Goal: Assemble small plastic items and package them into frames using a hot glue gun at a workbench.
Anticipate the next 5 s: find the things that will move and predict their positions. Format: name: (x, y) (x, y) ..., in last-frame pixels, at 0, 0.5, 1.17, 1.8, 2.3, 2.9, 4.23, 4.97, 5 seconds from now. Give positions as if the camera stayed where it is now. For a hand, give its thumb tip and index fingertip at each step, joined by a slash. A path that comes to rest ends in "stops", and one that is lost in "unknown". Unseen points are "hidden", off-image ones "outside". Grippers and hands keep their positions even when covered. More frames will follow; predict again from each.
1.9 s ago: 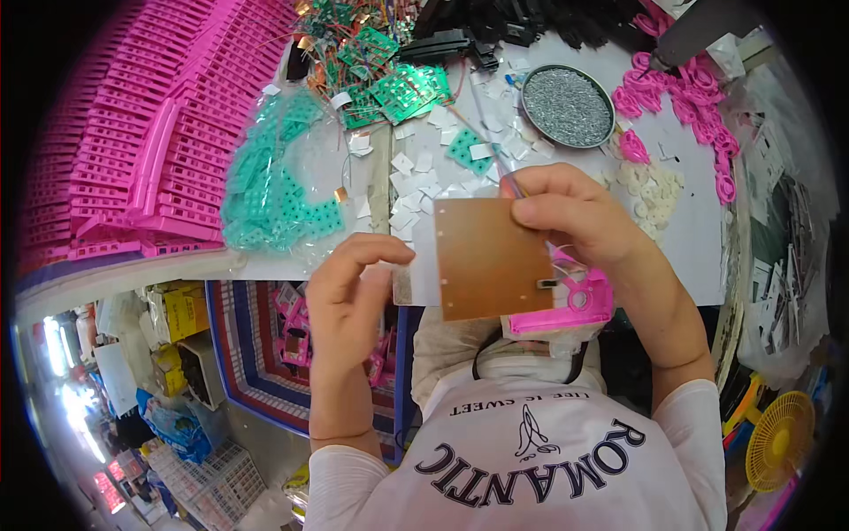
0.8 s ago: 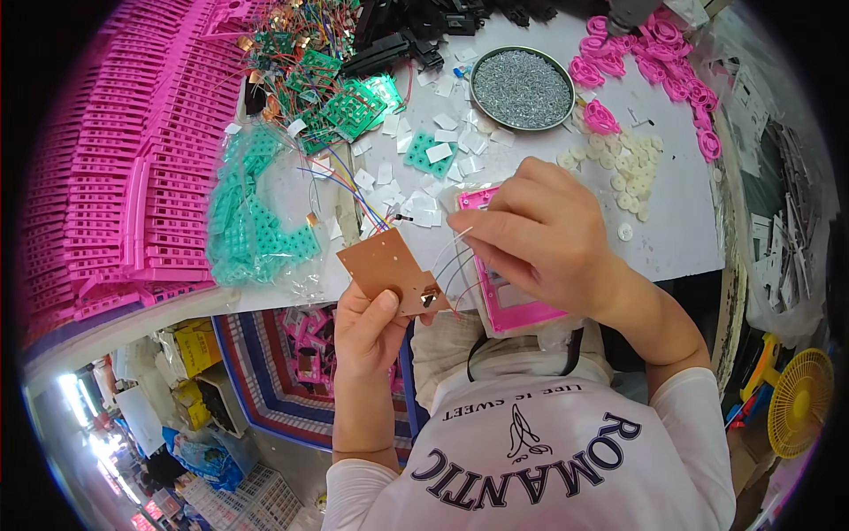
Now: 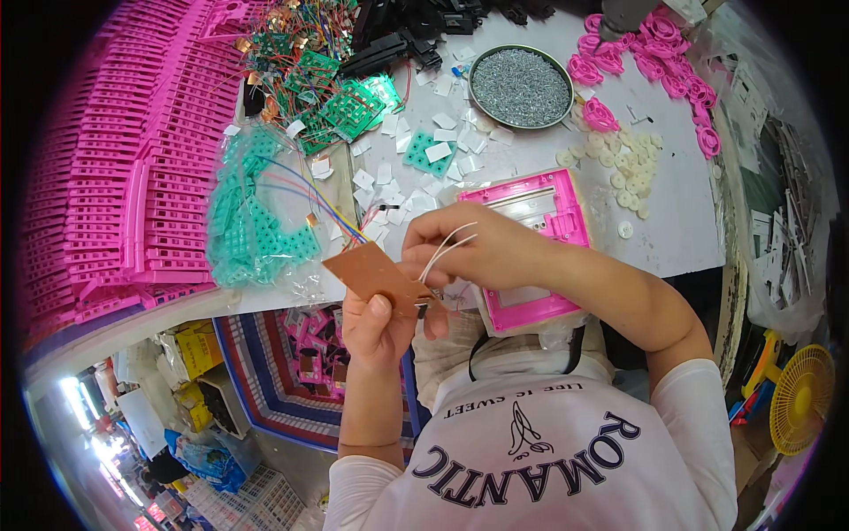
brown circuit board with wires: (375, 276) (398, 322) (474, 356) (529, 334) (515, 257) (506, 249) stops
gray electric screwdriver: (624, 13) (624, 13) (624, 13) (624, 13) (624, 13) hidden (660, 39) (692, 258) (690, 261)
left hand: (368, 303)/(395, 268) (416, 339)/(415, 317) (482, 361)/(501, 345) (512, 371)/(524, 334) (515, 371)/(531, 312) (511, 338)/(508, 279) (512, 74)/(495, 72) (522, 282)/(521, 269) (523, 283)/(521, 270)
right hand: (414, 259)/(415, 265) (539, 384)/(512, 336) (633, 336)/(621, 289) (539, 361)/(510, 320) (524, 264)/(504, 233) (529, 247)/(522, 196) unknown

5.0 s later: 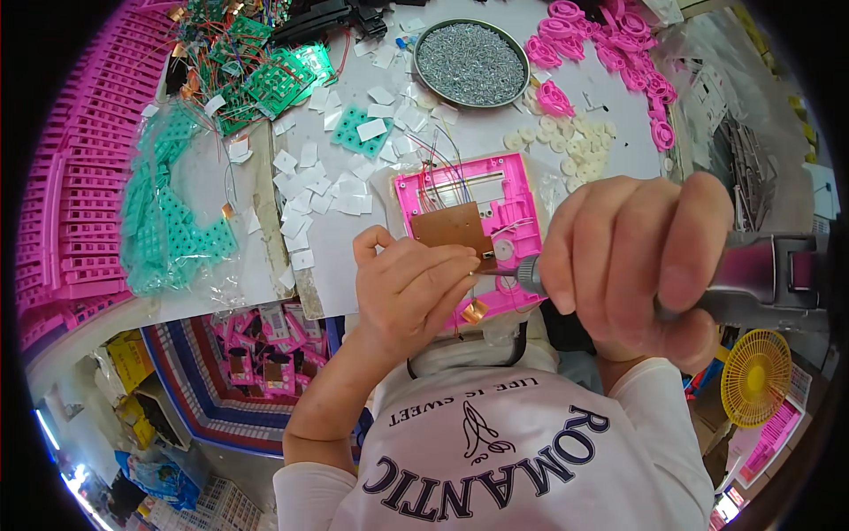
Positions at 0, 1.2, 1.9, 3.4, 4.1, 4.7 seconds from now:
gray electric screwdriver: (707, 279) (640, 218) (675, 234) (626, 326) (584, 218) (545, 195)
left hand: (470, 278)/(470, 264) (452, 278)/(446, 275) (470, 158)/(473, 134) (456, 289)/(450, 287) (409, 282)/(370, 247) (327, 360)/(313, 361)
right hand: (699, 373)/(680, 289) (475, 236)/(500, 207) (644, 292)/(598, 212) (551, 437)/(531, 344) (452, 279)/(454, 224) (422, 253)/(429, 222)

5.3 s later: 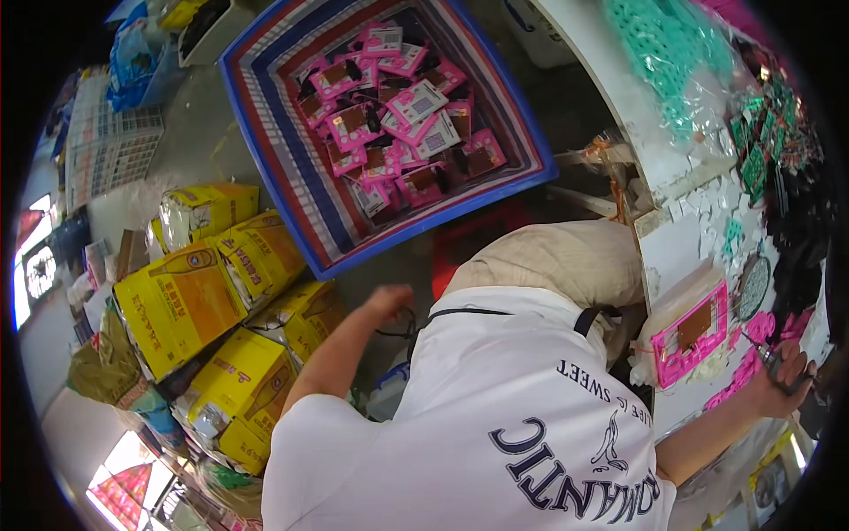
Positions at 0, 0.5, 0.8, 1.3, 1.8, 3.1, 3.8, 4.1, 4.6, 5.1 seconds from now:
gray electric screwdriver: (776, 365) (783, 365) (788, 358) (786, 363) (786, 366) (781, 413) (769, 465) (751, 514) stops
left hand: (402, 287)/(405, 295) (438, 350)/(456, 370) (431, 338)/(456, 360) (394, 334)/(428, 348) (382, 348)/(416, 348) (420, 255)/(448, 259) (509, 217)/(511, 236) (509, 217)/(513, 237) (525, 216)/(519, 230) (528, 215)/(517, 229)
right hand: (806, 387)/(808, 372) (815, 374)/(816, 363) (821, 363)/(822, 350) (817, 359)/(818, 345) (817, 351)/(818, 338) (789, 391)/(795, 370) (686, 405)/(696, 383) (679, 397)/(691, 370) (659, 390)/(673, 357) (658, 389)/(673, 357)

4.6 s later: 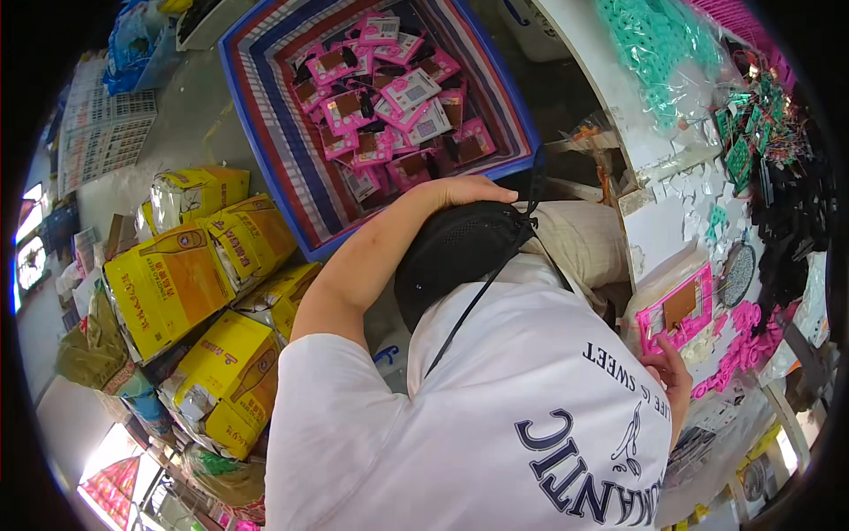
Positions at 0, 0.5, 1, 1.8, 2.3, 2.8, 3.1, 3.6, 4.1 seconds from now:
left hand: (515, 197)/(508, 212) (518, 197)/(507, 210) (514, 187)/(516, 190) (425, 296)/(415, 234) (416, 287)/(418, 233) (430, 295)/(419, 229) (432, 293)/(418, 228) (413, 292)/(418, 230) (429, 207)/(438, 214)
right hand: (645, 369)/(659, 338) (644, 368)/(658, 337) (514, 250)/(496, 201) (484, 238)/(479, 204) (491, 235)/(486, 200) (474, 259)/(492, 195) (480, 259)/(493, 197) (488, 254)/(489, 198) (478, 259)/(475, 205)

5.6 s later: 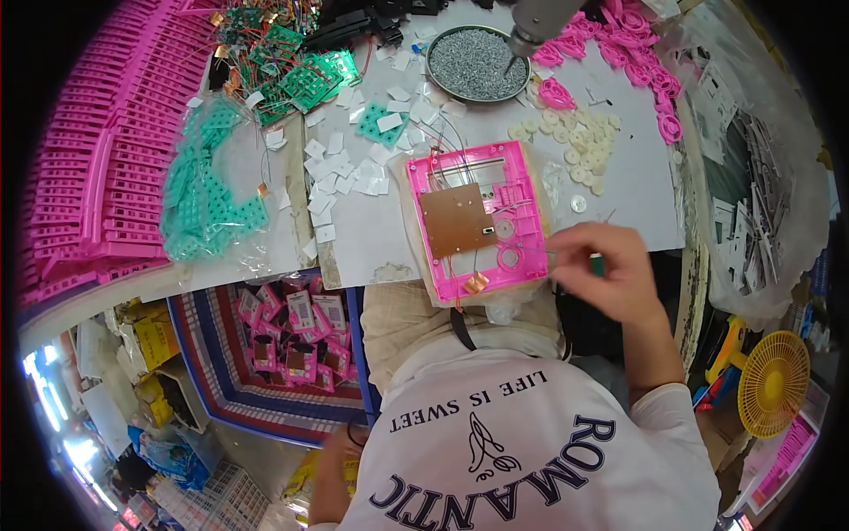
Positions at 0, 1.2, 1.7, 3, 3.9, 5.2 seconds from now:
left hand: (343, 422)/(339, 427) (396, 281)/(389, 288) (444, 269)/(452, 276) (446, 278)/(449, 276) (445, 277)/(442, 272) (455, 270)/(462, 260)
right hand: (557, 273)/(545, 246) (491, 260)/(497, 255) (475, 280)/(465, 265) (471, 269)/(479, 260) (472, 270)/(479, 261) (485, 294)/(476, 279)

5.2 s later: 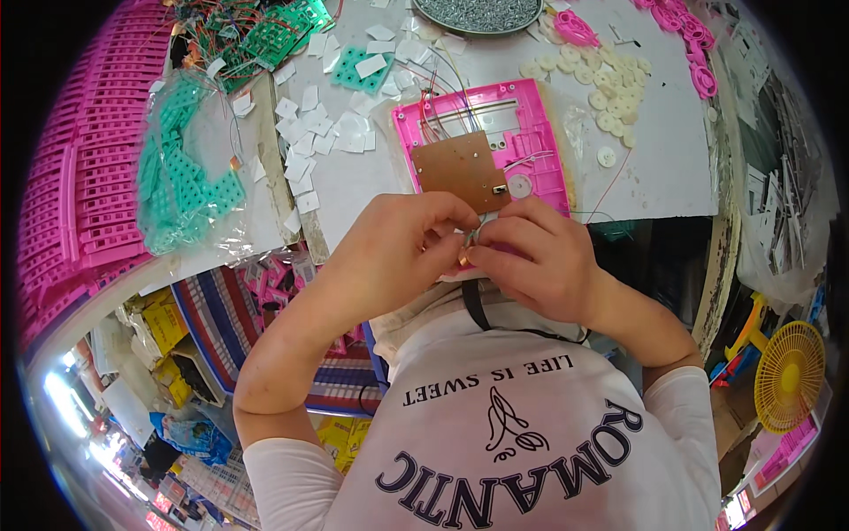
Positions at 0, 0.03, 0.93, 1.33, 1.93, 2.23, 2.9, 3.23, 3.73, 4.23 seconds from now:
left hand: (458, 241)/(467, 227) (456, 240)/(465, 224) (448, 234)/(457, 226) (398, 203)/(389, 192) (419, 207)/(437, 221) (417, 213)/(444, 207) (457, 273)/(504, 227) (468, 255)/(486, 209) (524, 253)/(533, 235) (489, 268)/(496, 259)
right hand: (495, 268)/(483, 252) (496, 266)/(483, 249) (493, 264)/(483, 250) (504, 274)/(469, 240) (514, 282)/(478, 238) (504, 275)/(472, 227) (500, 256)/(491, 223) (556, 213)/(563, 201) (550, 256)/(554, 235) (554, 261)/(548, 246)

